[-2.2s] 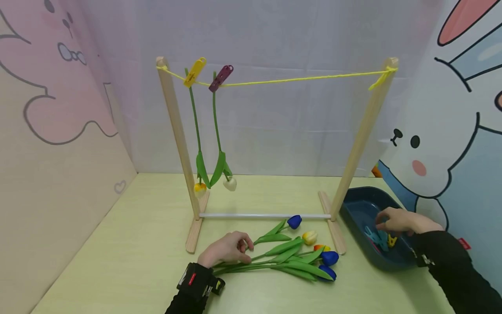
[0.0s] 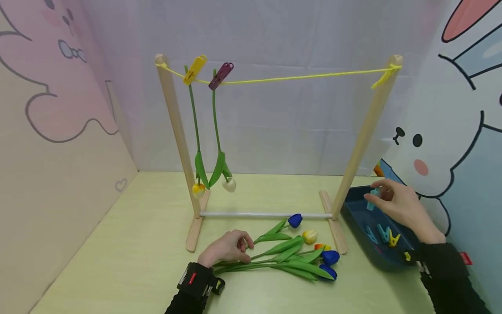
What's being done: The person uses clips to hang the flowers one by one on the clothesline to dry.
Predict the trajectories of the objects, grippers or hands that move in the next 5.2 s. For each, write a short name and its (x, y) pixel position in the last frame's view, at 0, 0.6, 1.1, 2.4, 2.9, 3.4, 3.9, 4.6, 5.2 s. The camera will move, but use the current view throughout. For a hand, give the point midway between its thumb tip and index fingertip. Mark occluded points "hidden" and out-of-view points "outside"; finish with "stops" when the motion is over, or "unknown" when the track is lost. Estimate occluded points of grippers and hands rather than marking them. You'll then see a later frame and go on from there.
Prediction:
light blue clothespin: (373, 199) (338, 208) (330, 208) (328, 206) (332, 203) (341, 196) stops
yellow and white tulip: (267, 252) (267, 252) (267, 252) (266, 249) (263, 241) (260, 228) (257, 213) (255, 202) (247, 200)
left hand: (251, 256) (251, 256) (252, 260) (252, 256) (251, 245) (249, 236) (247, 221) (241, 209) (232, 202)
right hand: (365, 193) (332, 193) (329, 194) (327, 197) (331, 195) (343, 189) (347, 187) stops

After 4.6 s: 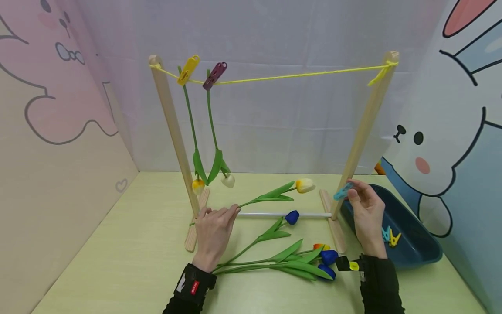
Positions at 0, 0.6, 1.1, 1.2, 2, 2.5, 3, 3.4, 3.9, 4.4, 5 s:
light blue clothespin: (342, 192) (340, 191) (339, 188) (338, 188) (338, 178) (336, 171) (328, 159) (323, 146) (314, 137) (295, 109) (266, 76)
yellow and white tulip: (253, 201) (245, 200) (233, 202) (232, 202) (221, 188) (230, 171) (241, 158) (244, 145) (245, 138) (244, 135) (244, 134)
left hand: (238, 209) (230, 202) (222, 199) (221, 199) (218, 186) (231, 171) (242, 157) (247, 145) (248, 137) (247, 132) (247, 130)
right hand: (348, 184) (346, 184) (347, 185) (346, 184) (347, 176) (342, 169) (336, 155) (330, 143) (320, 132) (302, 105) (272, 64)

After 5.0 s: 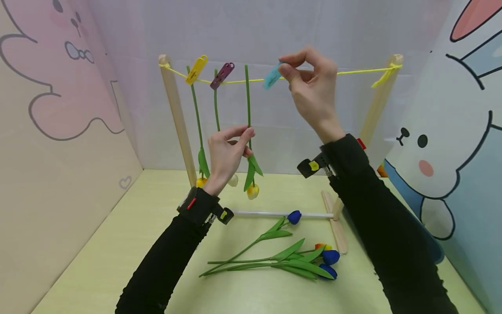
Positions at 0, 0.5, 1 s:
light blue clothespin: (273, 77) (257, 71) (253, 74)
right hand: (279, 65) (262, 55) (257, 59)

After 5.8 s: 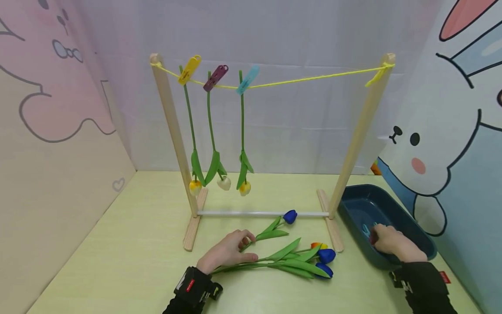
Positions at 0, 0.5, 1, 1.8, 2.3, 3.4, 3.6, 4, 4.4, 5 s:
red clothespin: hidden (368, 227) (357, 195) (333, 200) (327, 200) (343, 188) stops
blue tulip: (253, 242) (253, 242) (253, 242) (253, 242) (253, 242) (253, 242) (253, 242) (252, 243) (250, 243) (244, 236)
left hand: (255, 251) (256, 250) (256, 251) (256, 250) (256, 250) (242, 253) (241, 256) (239, 257) (238, 255) (230, 242)

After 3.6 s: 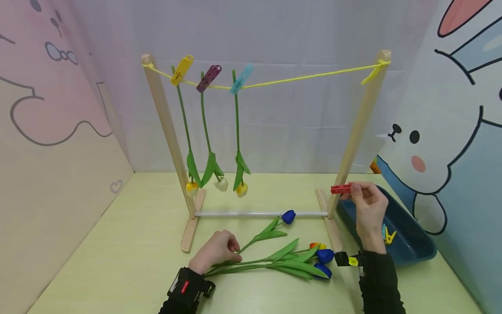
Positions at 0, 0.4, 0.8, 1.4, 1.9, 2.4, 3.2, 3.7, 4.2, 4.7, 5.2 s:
blue tulip: (249, 243) (249, 244) (247, 244) (241, 237) (238, 225) (237, 221) (238, 214) (237, 211) (223, 205) (219, 204) (213, 204)
left hand: (239, 257) (237, 258) (236, 256) (228, 243) (227, 230) (229, 224) (228, 214) (229, 212) (218, 204) (210, 202) (203, 202)

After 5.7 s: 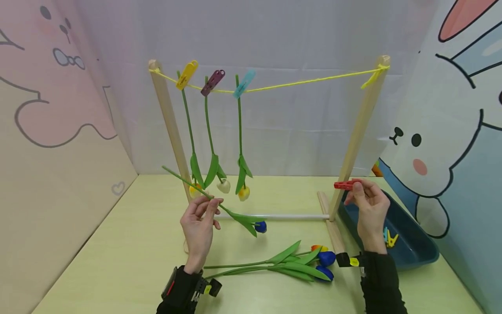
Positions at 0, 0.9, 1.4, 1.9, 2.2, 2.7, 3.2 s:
red clothespin: (345, 185) (344, 167) (338, 159) (328, 145) (321, 134) (313, 119) (302, 106)
blue tulip: (219, 204) (240, 181) (251, 173) (260, 164) (262, 156) (264, 145) (264, 140)
left hand: (215, 200) (242, 186) (252, 179) (261, 167) (265, 160) (265, 149) (266, 144)
right hand: (353, 182) (351, 163) (344, 156) (335, 141) (330, 131) (320, 113) (309, 102)

